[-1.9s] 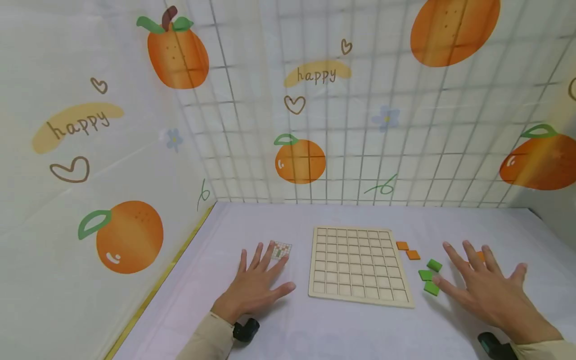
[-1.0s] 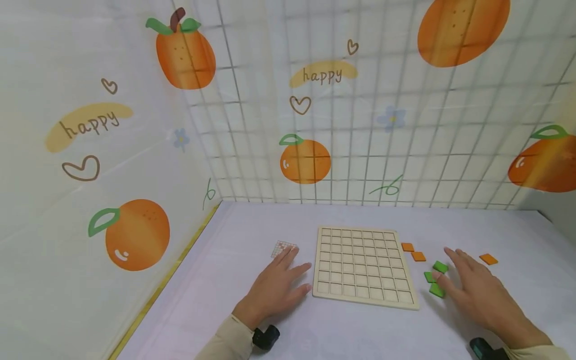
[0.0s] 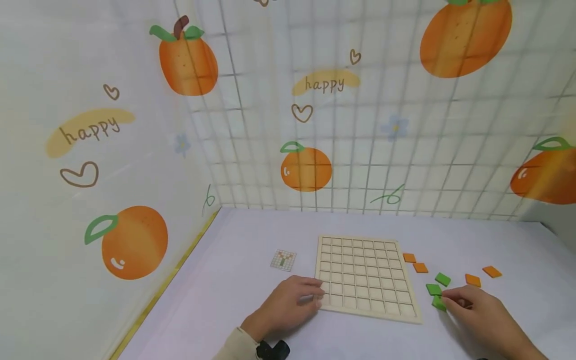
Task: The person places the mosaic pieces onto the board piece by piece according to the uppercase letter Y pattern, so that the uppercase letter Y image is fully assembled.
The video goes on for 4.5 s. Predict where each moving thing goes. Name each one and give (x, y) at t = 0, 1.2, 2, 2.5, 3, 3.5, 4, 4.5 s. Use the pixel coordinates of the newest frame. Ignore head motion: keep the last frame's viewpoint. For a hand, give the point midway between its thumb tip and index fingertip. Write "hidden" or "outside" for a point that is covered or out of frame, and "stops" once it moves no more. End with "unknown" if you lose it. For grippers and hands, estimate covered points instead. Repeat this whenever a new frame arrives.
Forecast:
green square mosaic tile: (439, 303) (432, 299) (409, 280) (394, 276) (380, 273) (375, 277) (370, 282) (367, 285)
right hand: (436, 297) (432, 296) (407, 276) (390, 271) (378, 271) (371, 274) (368, 280) (366, 283)

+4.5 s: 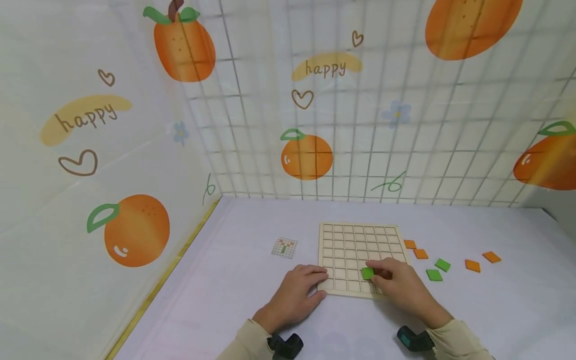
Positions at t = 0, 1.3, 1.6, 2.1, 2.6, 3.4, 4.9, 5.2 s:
right hand: (366, 271) (366, 273) (365, 273) (366, 273) (365, 273) (398, 264) (434, 271) (432, 273)

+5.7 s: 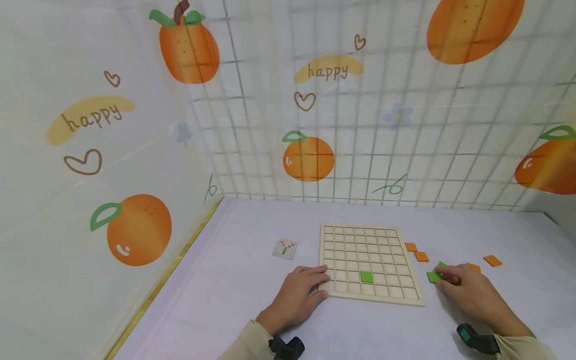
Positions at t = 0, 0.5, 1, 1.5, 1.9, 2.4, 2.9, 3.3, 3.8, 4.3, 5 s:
green square mosaic tile: (434, 277) (435, 278) (434, 277) (436, 269) (438, 269) (437, 267) (428, 266) (418, 263) (396, 254) (390, 255) (374, 255)
right hand: (433, 275) (433, 276) (434, 275) (435, 267) (438, 266) (436, 263) (425, 263) (414, 259) (393, 250) (388, 251) (372, 253)

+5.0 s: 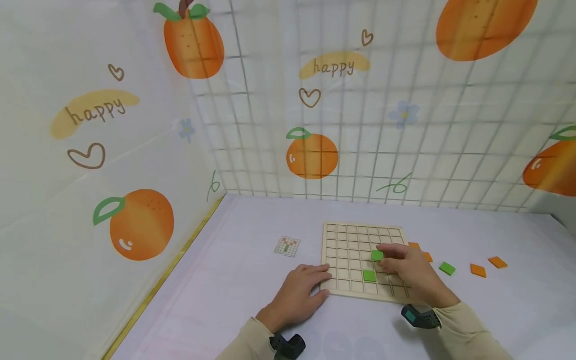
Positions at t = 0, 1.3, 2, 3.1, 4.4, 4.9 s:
green square mosaic tile: (377, 255) (371, 261) stops
right hand: (375, 253) (369, 259) stops

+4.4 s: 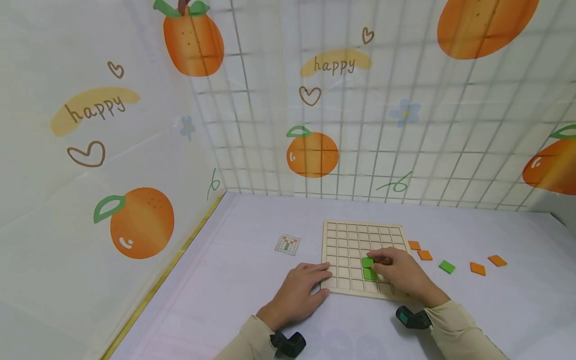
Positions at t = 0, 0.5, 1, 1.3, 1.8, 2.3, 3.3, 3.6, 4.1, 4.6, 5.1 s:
right hand: (366, 260) (367, 259) (367, 260) (367, 260) (375, 256) (415, 252) (456, 259) (453, 265) (448, 266) stops

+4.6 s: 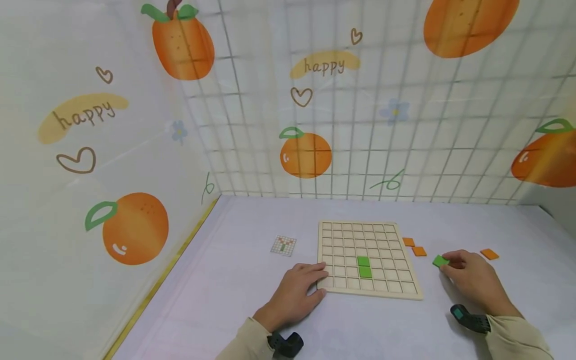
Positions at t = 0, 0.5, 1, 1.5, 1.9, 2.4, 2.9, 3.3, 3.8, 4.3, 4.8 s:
green square mosaic tile: (440, 262) (438, 262) (436, 257) (429, 257) (425, 254) (424, 255) (413, 254) (409, 255) (403, 252) (394, 247) (388, 246)
right hand: (443, 261) (440, 261) (437, 255) (429, 253) (424, 250) (421, 251) (411, 252) (407, 252) (401, 248) (392, 243) (387, 242)

